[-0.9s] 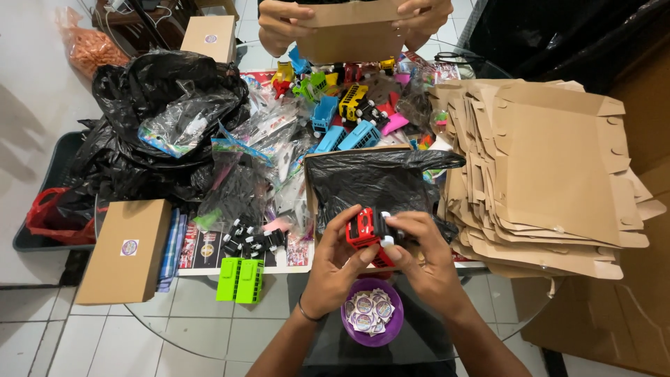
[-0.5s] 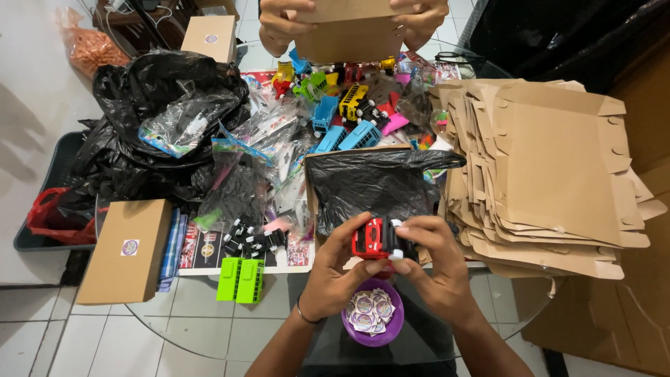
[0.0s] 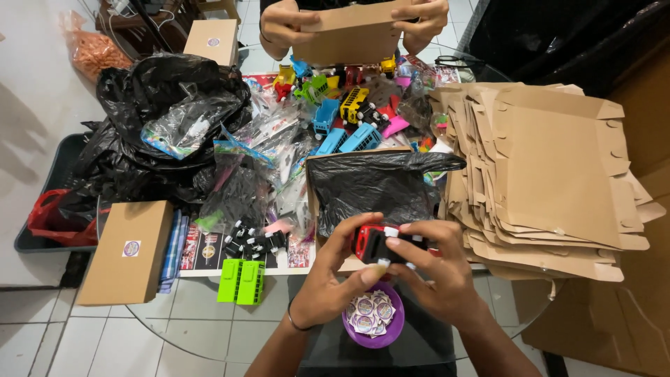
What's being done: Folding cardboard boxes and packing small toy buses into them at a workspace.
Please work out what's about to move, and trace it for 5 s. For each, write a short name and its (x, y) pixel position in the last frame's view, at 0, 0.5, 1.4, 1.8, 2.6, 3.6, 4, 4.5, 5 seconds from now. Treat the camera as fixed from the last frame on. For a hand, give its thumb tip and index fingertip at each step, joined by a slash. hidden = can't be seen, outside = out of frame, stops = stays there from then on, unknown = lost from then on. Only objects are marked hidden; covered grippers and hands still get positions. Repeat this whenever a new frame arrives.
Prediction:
red toy bus: (385, 244) (387, 229) (404, 268) (406, 273) (402, 268) (386, 241) (380, 241) (392, 265) (394, 269)
left hand: (378, 267)/(377, 217) (370, 240)/(376, 204) (382, 300)/(385, 257) (378, 300)/(387, 269) (377, 292)/(384, 261) (377, 262)/(374, 225) (378, 267)/(358, 195) (372, 283)/(391, 234) (374, 284)/(393, 237)
right hand: (389, 266)/(394, 241) (390, 250)/(385, 234) (419, 296)/(438, 244) (420, 304)/(444, 254) (414, 300)/(439, 254) (412, 260)/(414, 224) (402, 266)/(407, 229) (396, 312)/(402, 255) (403, 303)/(406, 258)

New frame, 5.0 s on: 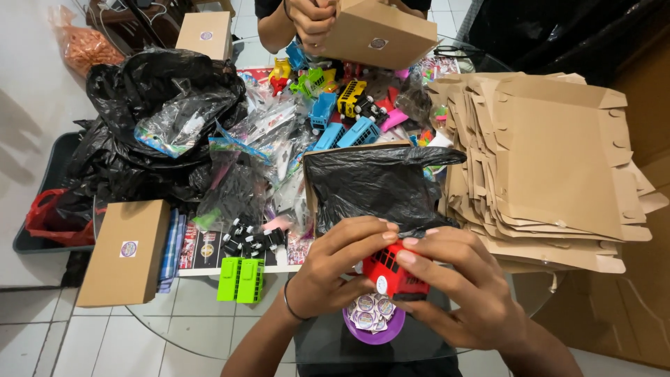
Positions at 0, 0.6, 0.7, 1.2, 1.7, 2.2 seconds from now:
red toy bus: (395, 271) (386, 240) (385, 238) (384, 236) (381, 222) (365, 255)
left hand: (375, 287)/(394, 237) (374, 258)/(370, 212) (372, 254)/(369, 211) (378, 239)/(356, 174) (387, 230)/(372, 181) (346, 224)/(320, 158)
right hand: (404, 305)/(406, 259) (408, 272)/(405, 213) (399, 263)/(398, 218) (390, 252)/(392, 209) (382, 244)/(374, 215) (366, 274)/(361, 239)

